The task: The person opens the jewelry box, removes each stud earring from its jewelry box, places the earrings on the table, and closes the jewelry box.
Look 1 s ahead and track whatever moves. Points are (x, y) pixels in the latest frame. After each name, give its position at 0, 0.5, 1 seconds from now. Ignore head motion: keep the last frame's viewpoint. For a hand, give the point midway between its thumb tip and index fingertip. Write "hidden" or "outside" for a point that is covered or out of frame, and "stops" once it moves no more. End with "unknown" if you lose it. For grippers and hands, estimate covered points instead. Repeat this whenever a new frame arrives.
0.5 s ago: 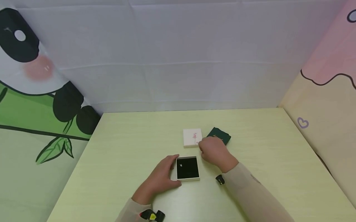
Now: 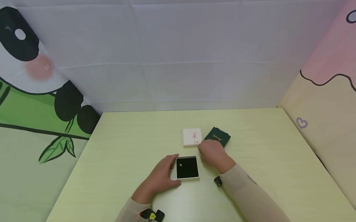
right hand: (198, 153) (197, 151) (186, 151)

